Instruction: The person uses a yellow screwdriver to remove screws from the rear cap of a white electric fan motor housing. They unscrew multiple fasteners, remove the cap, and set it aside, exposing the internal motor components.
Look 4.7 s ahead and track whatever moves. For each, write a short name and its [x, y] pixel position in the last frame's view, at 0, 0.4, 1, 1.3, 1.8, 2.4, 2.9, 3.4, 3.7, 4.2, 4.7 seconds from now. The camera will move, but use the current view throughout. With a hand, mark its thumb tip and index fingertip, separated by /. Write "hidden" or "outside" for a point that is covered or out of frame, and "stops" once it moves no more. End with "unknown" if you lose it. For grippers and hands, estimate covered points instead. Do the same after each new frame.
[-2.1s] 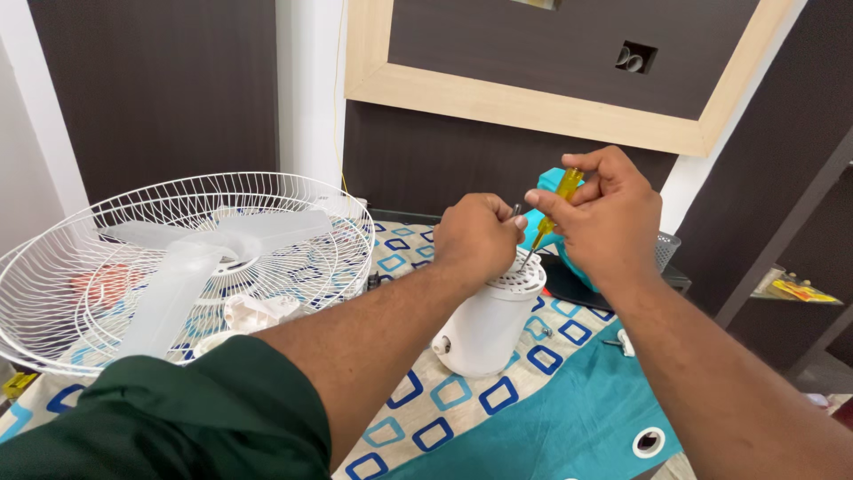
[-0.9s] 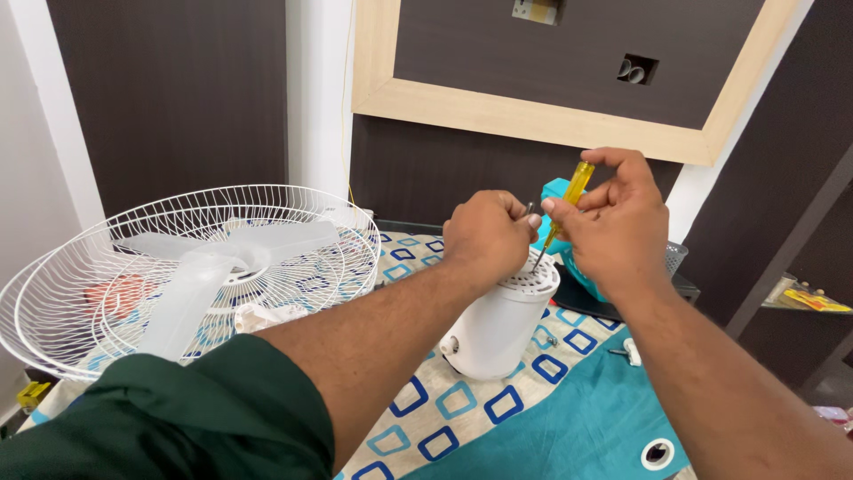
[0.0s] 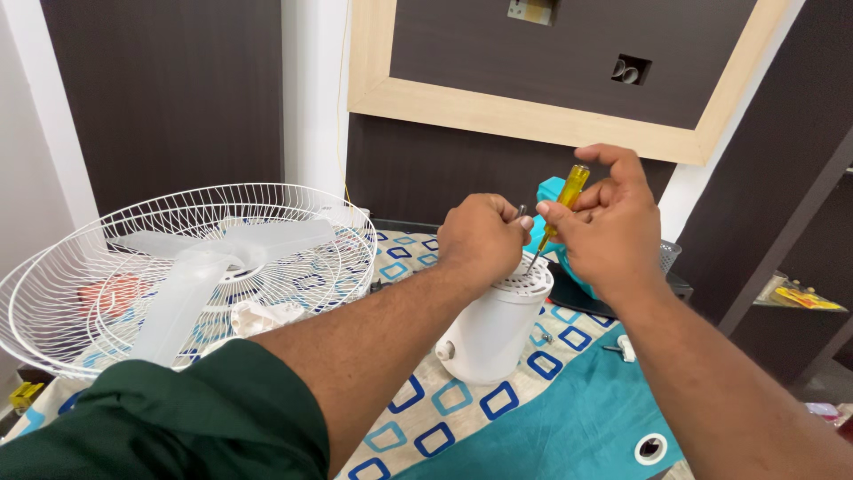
yellow screwdriver: [561, 208] [552, 211] [549, 214] [544, 213] [559, 220] [555, 219] [555, 224] [638, 226] [606, 310] [578, 317] [559, 316]
left hand: [531, 221]/[520, 238] [533, 222]/[519, 238] [528, 225]/[516, 239] [529, 227]/[516, 241] [526, 232]/[514, 244] [522, 232]/[511, 246] [526, 235]/[513, 246] [515, 249]/[504, 260] [507, 250]/[495, 247] [502, 270]/[473, 253] [496, 273]/[475, 252]
right hand: [549, 207]/[581, 162] [539, 209]/[565, 164] [542, 209]/[563, 167] [533, 211]/[562, 173] [542, 212]/[585, 182] [548, 209]/[579, 180] [541, 224]/[580, 187] [627, 219]/[683, 194] [605, 296]/[633, 279] [579, 330]/[574, 298] [549, 343]/[544, 338]

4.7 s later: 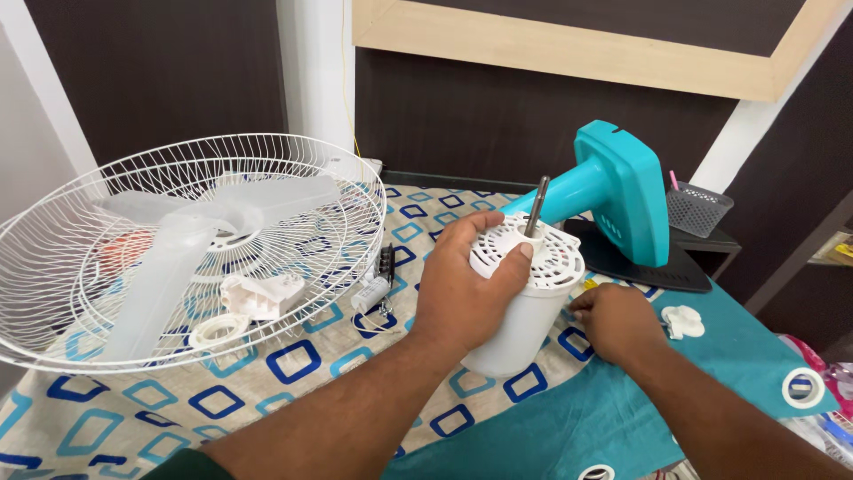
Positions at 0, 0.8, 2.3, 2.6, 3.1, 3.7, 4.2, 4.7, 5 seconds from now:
white fan motor housing: [521, 296] [519, 301] [509, 263] [510, 274] [502, 281] [502, 276] [507, 289] [526, 301] [526, 301]
left hand: [525, 251]/[498, 221] [532, 251]/[506, 219] [556, 262]/[464, 217] [532, 267]/[476, 201] [521, 289]/[505, 227] [535, 205]/[488, 219] [533, 221]/[541, 232] [552, 260]/[549, 263] [561, 272]/[553, 266]
right hand: [578, 315]/[572, 309] [582, 305]/[588, 306] [585, 303]/[587, 300] stops

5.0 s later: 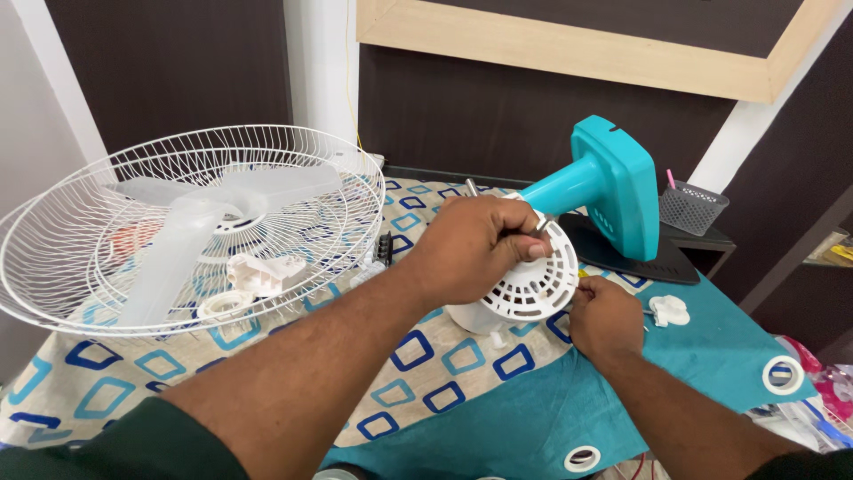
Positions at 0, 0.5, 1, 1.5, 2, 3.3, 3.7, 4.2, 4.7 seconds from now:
yellow screwdriver: [584, 275] [584, 275] [584, 275] [584, 275] [584, 275] [669, 211] [641, 196] [676, 210] [588, 283]
left hand: [546, 251]/[538, 246] [544, 237]/[550, 234] [558, 224]/[549, 221] [554, 233]/[547, 235] [544, 229]/[547, 232] [554, 231]/[539, 236] [556, 229]/[543, 234] [542, 207]/[546, 221] [553, 193]/[539, 222]
right hand: [576, 292]/[578, 287] [592, 210]/[568, 219] [613, 216]/[572, 213] [614, 228]/[589, 226] [554, 315]/[564, 301] [669, 206]/[676, 197] [632, 195]/[640, 179] [674, 201]/[714, 190] [593, 298]/[605, 281]

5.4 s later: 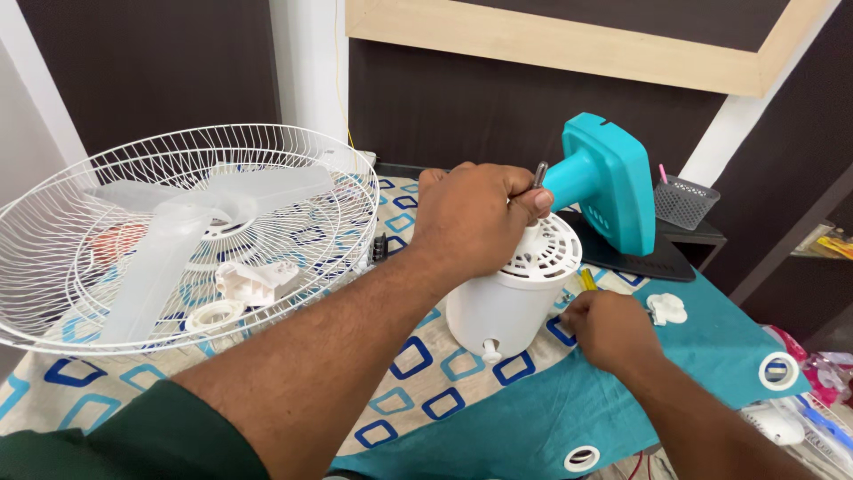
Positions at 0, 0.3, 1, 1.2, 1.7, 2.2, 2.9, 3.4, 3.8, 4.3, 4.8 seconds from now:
white fan motor housing: [510, 292] [509, 296] [506, 305] stops
small metal screw: hidden [587, 232] [534, 267] stops
left hand: [555, 194]/[534, 221] [555, 202]/[536, 227] [555, 202]/[538, 228] [553, 205]/[536, 234] [558, 205]/[541, 232] stops
right hand: [565, 317]/[572, 316] [596, 223]/[590, 222] [538, 267]/[532, 253] [540, 270]/[529, 255] [541, 270]/[531, 261] [535, 269]/[539, 271] [543, 269]/[544, 265] [546, 261]/[548, 258] [548, 266]/[550, 264] [539, 277]/[536, 260] [542, 273]/[541, 259]

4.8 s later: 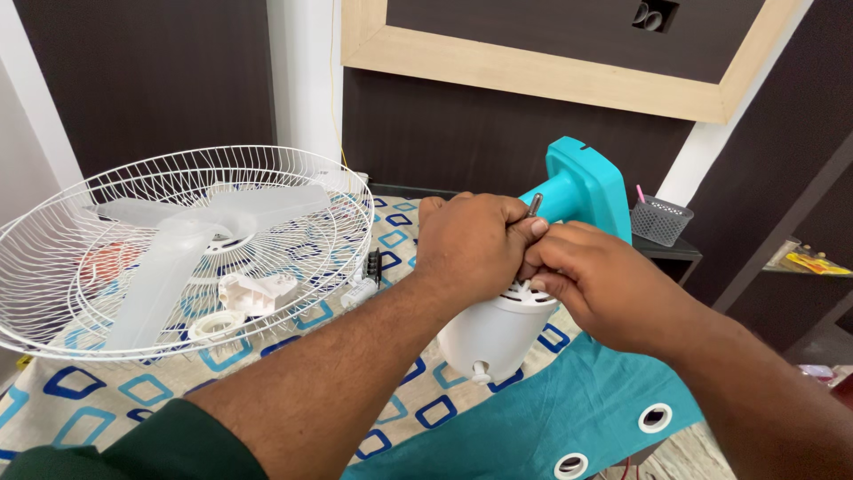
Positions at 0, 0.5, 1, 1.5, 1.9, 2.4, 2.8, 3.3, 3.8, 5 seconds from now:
yellow screwdriver: [578, 311] [578, 311] [578, 311] [578, 311] [578, 311] [578, 311] [578, 311] [578, 311] [576, 299] [591, 203]
white fan motor housing: [496, 321] [495, 323] [494, 316] [499, 318] [500, 319] [500, 319] [502, 313] [508, 309] [509, 313] [503, 315]
left hand: [547, 220]/[528, 252] [547, 223]/[528, 248] [545, 225]/[526, 239] [548, 230]/[530, 241] [550, 231]/[532, 244] [551, 230]/[533, 241] [551, 226]/[529, 241] [547, 211]/[534, 235] [546, 214]/[535, 240] [543, 219]/[525, 246]
right hand: [530, 286]/[529, 273] [530, 292]/[530, 285] [526, 282]/[528, 279] [524, 276]/[530, 292] [521, 273]/[540, 291] [532, 279]/[539, 279] [539, 262]/[555, 264] [588, 310]/[602, 308] [584, 313]/[584, 309] [567, 205]/[605, 144]

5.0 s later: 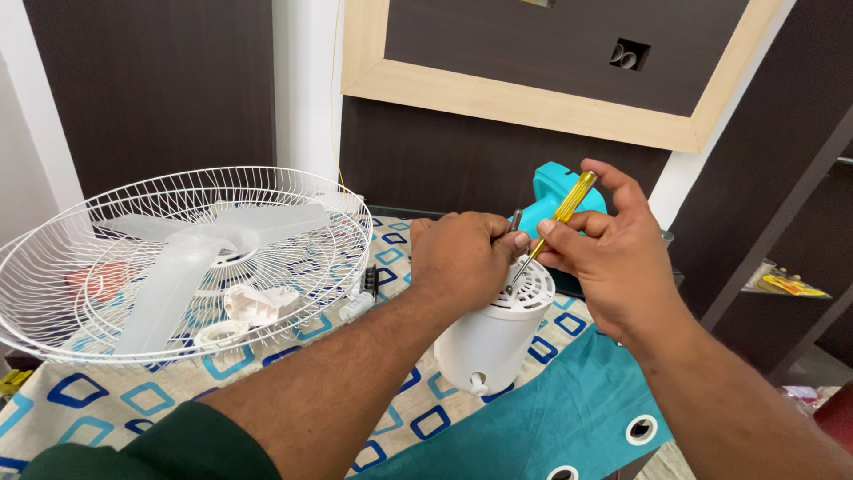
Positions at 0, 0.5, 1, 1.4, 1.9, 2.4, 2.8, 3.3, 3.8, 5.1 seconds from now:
yellow screwdriver: [561, 216] [559, 219] [551, 215] [555, 211] [553, 210] [547, 209] [542, 211] [549, 211] [541, 209] [529, 210]
white fan motor housing: [493, 327] [493, 327] [491, 327] [493, 324] [498, 323] [496, 324] [499, 326] [497, 329] [495, 330] [481, 313]
left hand: [529, 236]/[513, 262] [526, 233]/[513, 260] [527, 233]/[513, 258] [528, 228]/[519, 242] [529, 228]/[522, 236] [524, 225]/[514, 246] [523, 223]/[515, 247] [523, 225]/[516, 248] [523, 221]/[514, 244] [512, 219]/[511, 199]
right hand: [551, 224]/[584, 169] [545, 227]/[581, 170] [548, 213]/[582, 165] [539, 197]/[565, 154] [545, 183]/[571, 154] [540, 183]/[562, 153] [549, 176]/[543, 149] [540, 193]/[553, 160] [545, 194]/[554, 151] [524, 210]/[517, 196]

